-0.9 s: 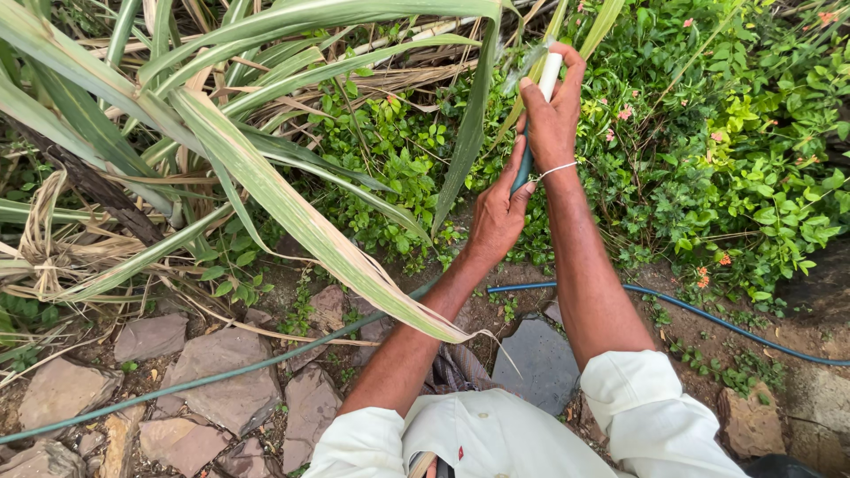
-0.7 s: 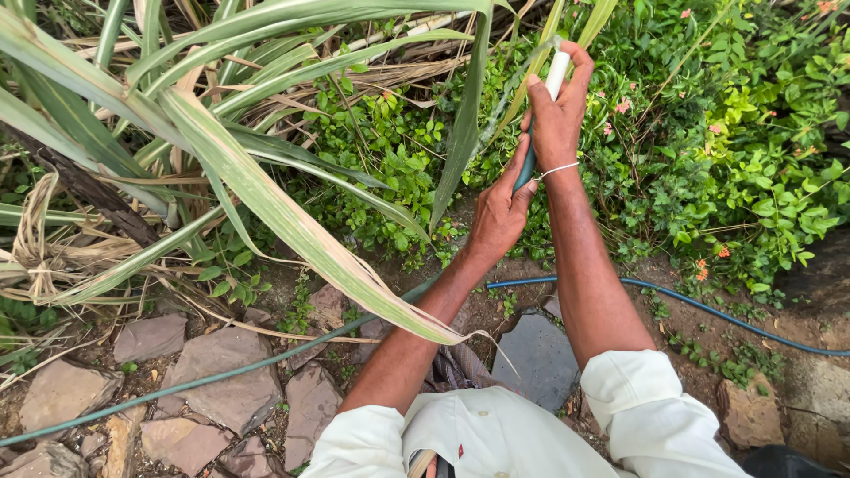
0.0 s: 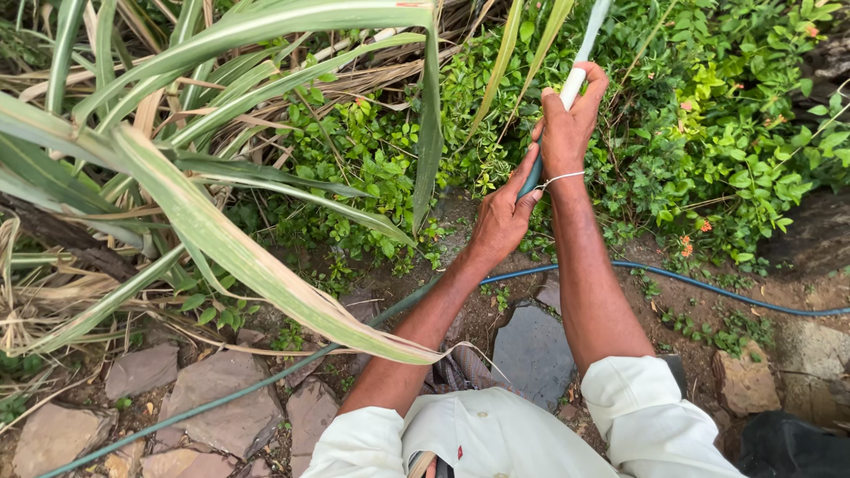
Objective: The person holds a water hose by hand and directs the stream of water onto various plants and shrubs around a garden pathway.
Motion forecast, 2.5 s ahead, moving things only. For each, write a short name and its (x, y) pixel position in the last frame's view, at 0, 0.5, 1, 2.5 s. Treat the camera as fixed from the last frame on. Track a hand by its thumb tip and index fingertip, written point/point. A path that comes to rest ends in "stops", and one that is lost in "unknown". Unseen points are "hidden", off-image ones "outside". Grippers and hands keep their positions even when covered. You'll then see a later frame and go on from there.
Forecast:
green garden hose with white nozzle: (558, 117) (565, 115) (576, 116) (597, 127)
left hand: (541, 191)/(532, 140) (547, 187)/(539, 136) (555, 187)/(548, 138) (568, 200)/(568, 149)
right hand: (549, 91)/(580, 66) (557, 88)/(588, 63) (567, 90)/(600, 65) (592, 101)/(625, 78)

